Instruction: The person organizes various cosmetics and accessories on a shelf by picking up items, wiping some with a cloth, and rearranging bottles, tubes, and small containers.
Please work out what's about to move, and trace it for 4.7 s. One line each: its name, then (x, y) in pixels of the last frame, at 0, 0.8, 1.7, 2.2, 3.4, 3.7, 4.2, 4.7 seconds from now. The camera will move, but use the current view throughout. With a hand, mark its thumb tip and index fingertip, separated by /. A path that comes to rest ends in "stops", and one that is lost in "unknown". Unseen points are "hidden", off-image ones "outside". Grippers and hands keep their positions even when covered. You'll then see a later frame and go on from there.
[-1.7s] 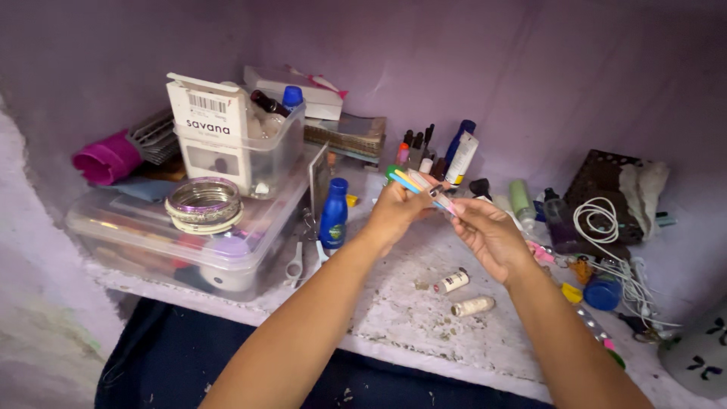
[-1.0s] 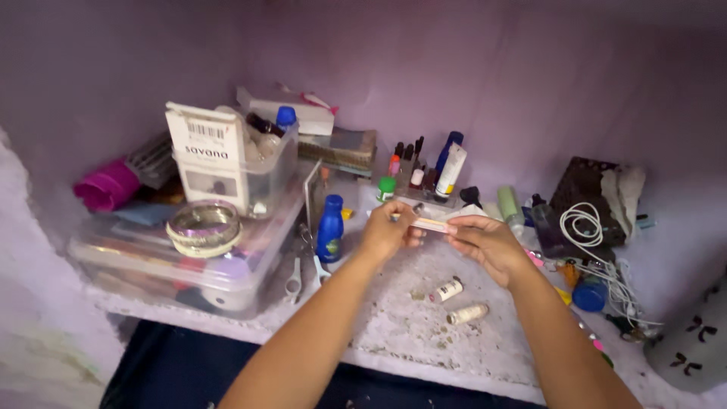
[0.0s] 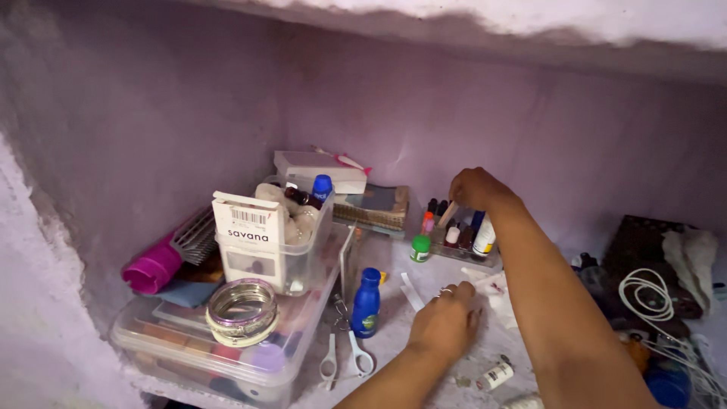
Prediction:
flat white nail file: (411, 291) (411, 291) (411, 291) (411, 291) (481, 295) (500, 296) (500, 292) (488, 305)
white wiping cloth: (495, 295) (495, 295) (495, 295) (514, 303) (521, 297) (526, 306) stops
left hand: (475, 314)/(466, 298) (475, 314)/(466, 298) (460, 309)/(463, 292) (448, 290)/(451, 267) (422, 293)/(424, 290) (473, 320)/(484, 301) (437, 313)/(428, 292) (433, 302)/(439, 290)
right hand: (462, 199)/(453, 199) (456, 190)/(453, 185) (476, 183)/(473, 176) (515, 309)/(518, 279) (535, 284)/(529, 276) (528, 267)/(509, 276) (511, 274)/(505, 278) (497, 292)/(491, 287)

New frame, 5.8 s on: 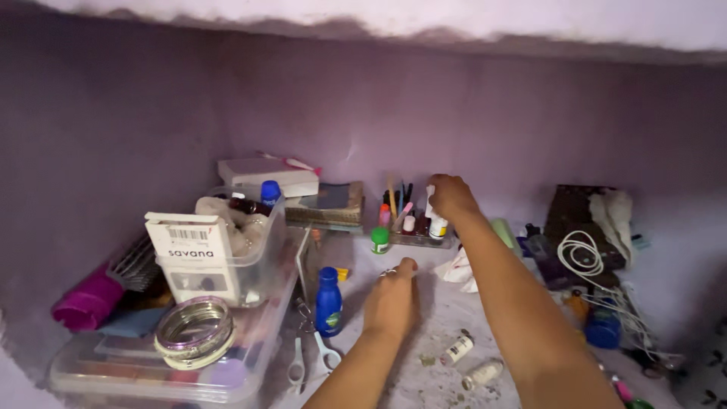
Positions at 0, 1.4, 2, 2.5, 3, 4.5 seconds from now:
small yellow sharpener: (342, 274) (342, 274) (436, 234) (435, 231) (385, 219) (399, 234)
left hand: (405, 286)/(411, 268) (409, 296)/(402, 280) (401, 292)/(394, 279) (398, 291)/(392, 278) (400, 300)/(396, 281) (414, 301)/(416, 278)
right hand: (435, 197)/(430, 185) (363, 267)/(354, 251) (444, 229)/(433, 223) (441, 228)/(435, 223) (393, 226)/(394, 216) (478, 288)/(476, 271)

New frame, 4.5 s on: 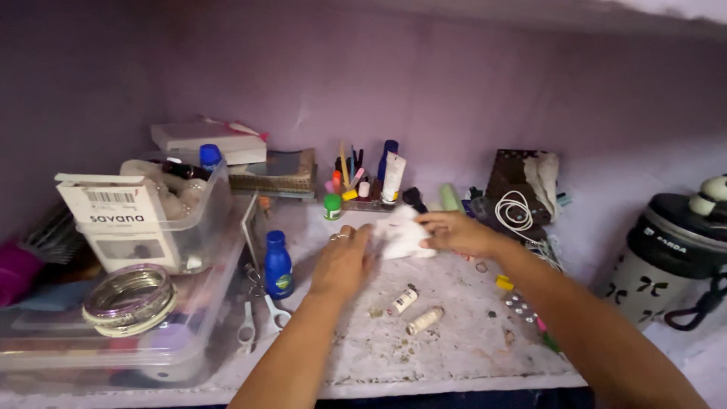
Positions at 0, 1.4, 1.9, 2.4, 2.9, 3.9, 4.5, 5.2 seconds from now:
white wiping cloth: (401, 235) (363, 243) (363, 250) (363, 250) (402, 208) (420, 230) (394, 227) (394, 227)
small yellow sharpener: (504, 283) (400, 205) (378, 230) (337, 212) (355, 219) (362, 226) (351, 193) (343, 194)
left hand: (365, 259)/(367, 237) (376, 249)/(360, 204) (378, 241)/(373, 218) (343, 218)/(332, 207) (358, 224)/(352, 213) (361, 230)/(357, 219) (366, 254)/(362, 250) (358, 255)/(358, 250)
right hand: (426, 243)/(424, 228) (404, 213)/(405, 183) (387, 234)/(383, 202) (419, 209)/(429, 185) (405, 207)/(401, 195) (420, 224)/(422, 187) (360, 200)/(357, 187) (357, 190)/(350, 185)

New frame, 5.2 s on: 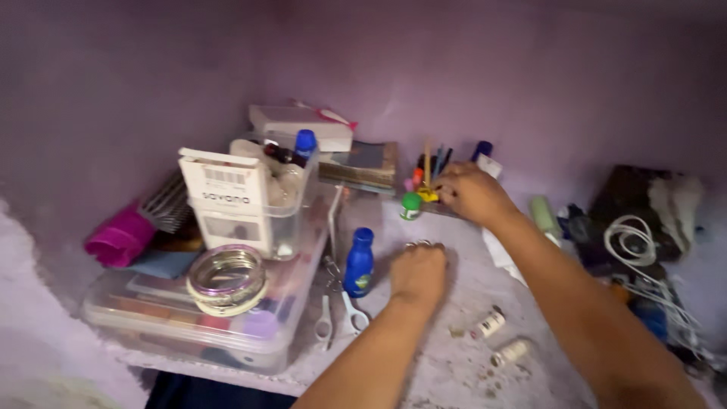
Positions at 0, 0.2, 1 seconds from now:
small white bottle with dark label: (490, 324) (490, 324) (477, 248)
left hand: (437, 263)/(436, 257) (438, 264)/(435, 257) (466, 252)/(468, 231)
right hand: (445, 194)/(438, 188) (484, 296)/(465, 284) (489, 254)/(477, 240)

